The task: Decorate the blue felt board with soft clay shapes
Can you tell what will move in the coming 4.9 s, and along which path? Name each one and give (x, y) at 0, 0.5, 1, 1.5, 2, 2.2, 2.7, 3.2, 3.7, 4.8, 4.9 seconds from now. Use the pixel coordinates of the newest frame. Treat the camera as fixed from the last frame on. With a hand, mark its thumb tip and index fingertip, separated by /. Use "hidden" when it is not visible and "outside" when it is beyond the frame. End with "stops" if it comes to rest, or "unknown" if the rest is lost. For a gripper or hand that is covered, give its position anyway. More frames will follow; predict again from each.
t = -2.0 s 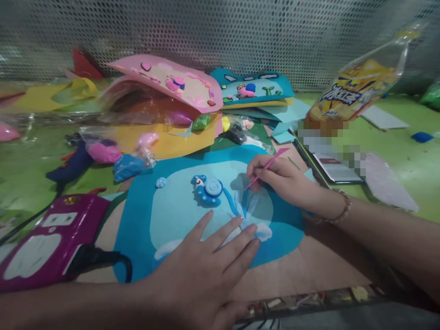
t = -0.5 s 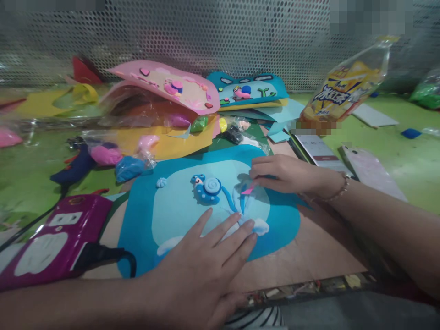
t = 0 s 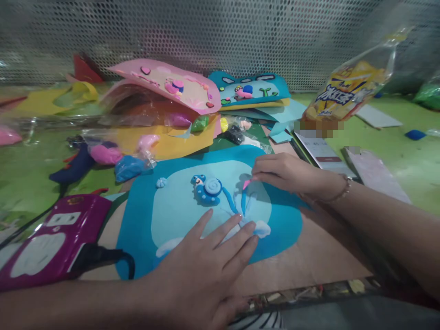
pink sculpting tool: (247, 183) (258, 195) (261, 200) (259, 147) (259, 151) (258, 152) (267, 195) (278, 173) (269, 180) (266, 167) (265, 168)
blue felt board with clay snail: (209, 209) (209, 209) (209, 209) (209, 209) (209, 209) (209, 209) (209, 209) (202, 209) (201, 206) (196, 205) (193, 203)
left hand: (251, 302)/(263, 245) (253, 302)/(263, 245) (253, 301)/(264, 245) (251, 302)/(261, 243) (251, 300)/(252, 251) (253, 314)/(268, 276) outside/(274, 299) (254, 327)/(272, 296) (250, 294)/(246, 229) (252, 328)/(271, 293) (251, 315)/(269, 285)
right hand: (253, 181)/(252, 182) (253, 192)/(238, 190) (256, 201)/(238, 193) (263, 154)/(242, 148) (258, 159)/(241, 143) (263, 164)/(251, 134) (251, 185)/(239, 184) (257, 177)/(240, 186) (248, 187)/(242, 191) (247, 175)/(247, 180) (247, 177)/(249, 180)

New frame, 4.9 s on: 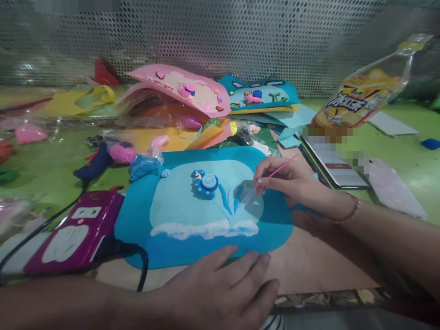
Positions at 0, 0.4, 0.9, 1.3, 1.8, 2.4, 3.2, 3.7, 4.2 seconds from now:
pink sculpting tool: (275, 172) (267, 186) (264, 186) (265, 187) (272, 179) (269, 196) (271, 191) (272, 180) (270, 184)
left hand: (258, 315)/(276, 288) (260, 317)/(274, 286) (262, 322)/(278, 292) (265, 326)/(279, 293) outside/(278, 294) (261, 325)/(278, 293) (262, 323)/(277, 293) (263, 323)/(279, 292) (261, 320)/(279, 292)
right hand: (257, 181)/(259, 183) (253, 197)/(254, 198) (250, 194)/(252, 196) (251, 196)/(252, 198) (264, 180)/(252, 187) (259, 220)/(238, 210) (258, 210)/(239, 200) (254, 201)/(246, 197) (249, 200)/(245, 200)

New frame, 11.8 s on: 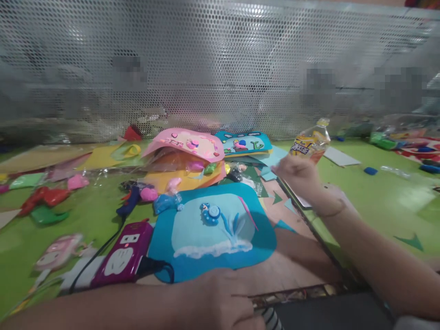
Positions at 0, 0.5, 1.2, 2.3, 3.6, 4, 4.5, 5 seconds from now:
bag of black clay: (234, 175) (234, 175) (234, 175) (234, 175) (235, 172) (251, 216) (241, 245) (243, 247)
left hand: (260, 329)/(257, 326) (239, 266)/(241, 240) (248, 276)/(245, 243) (255, 296)/(253, 269) (255, 314)/(259, 261) (250, 275)/(238, 222) (249, 252)/(249, 238) (246, 257)/(245, 252)
right hand: (275, 168)/(297, 177) (246, 213)/(237, 213) (250, 207)/(241, 207) (256, 190)/(250, 181) (245, 171)/(236, 168) (260, 210)/(250, 200) (258, 247)/(249, 244) (260, 236)/(253, 248)

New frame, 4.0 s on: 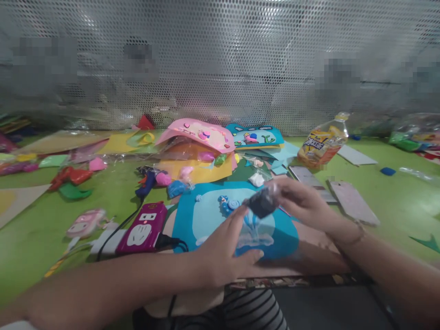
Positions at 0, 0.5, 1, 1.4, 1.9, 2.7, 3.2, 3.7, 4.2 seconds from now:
bag of black clay: (263, 202) (253, 225) (256, 226) (258, 230) (257, 228) (256, 190) (264, 164) stops
left hand: (259, 255)/(249, 207) (261, 233)/(259, 223) (257, 237)/(255, 235) (258, 242)/(255, 234) (257, 239)/(250, 240) (257, 232)/(250, 224) (258, 260)/(262, 260) (262, 317)/(284, 293) (262, 302)/(274, 259)
right hand: (273, 196)/(263, 187) (270, 229)/(260, 227) (272, 220)/(264, 231) (270, 224)/(271, 228) (272, 226)/(270, 226) (270, 190)/(264, 188) (273, 171)/(271, 169) (263, 181)/(262, 172) (262, 181)/(260, 175)

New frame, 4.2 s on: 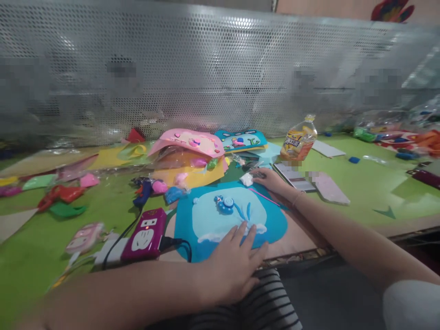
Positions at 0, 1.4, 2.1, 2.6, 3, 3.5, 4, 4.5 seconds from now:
bag of white clay: (247, 179) (235, 193) (236, 191) (237, 193) (237, 191) (240, 198) (238, 196) (238, 195)
left hand: (263, 284)/(268, 244) (240, 197)/(234, 202) (239, 195)/(233, 196) (239, 197)/(233, 196) (244, 202)/(233, 200) (246, 206)/(239, 215) (243, 204)/(239, 213) (241, 208)/(243, 216)
right hand: (252, 179)/(250, 174) (246, 188)/(244, 183) (246, 197)/(248, 195) (247, 197)/(249, 199) (242, 202)/(246, 204) (244, 215)/(249, 215) (245, 212)/(250, 214) (251, 210)/(251, 214)

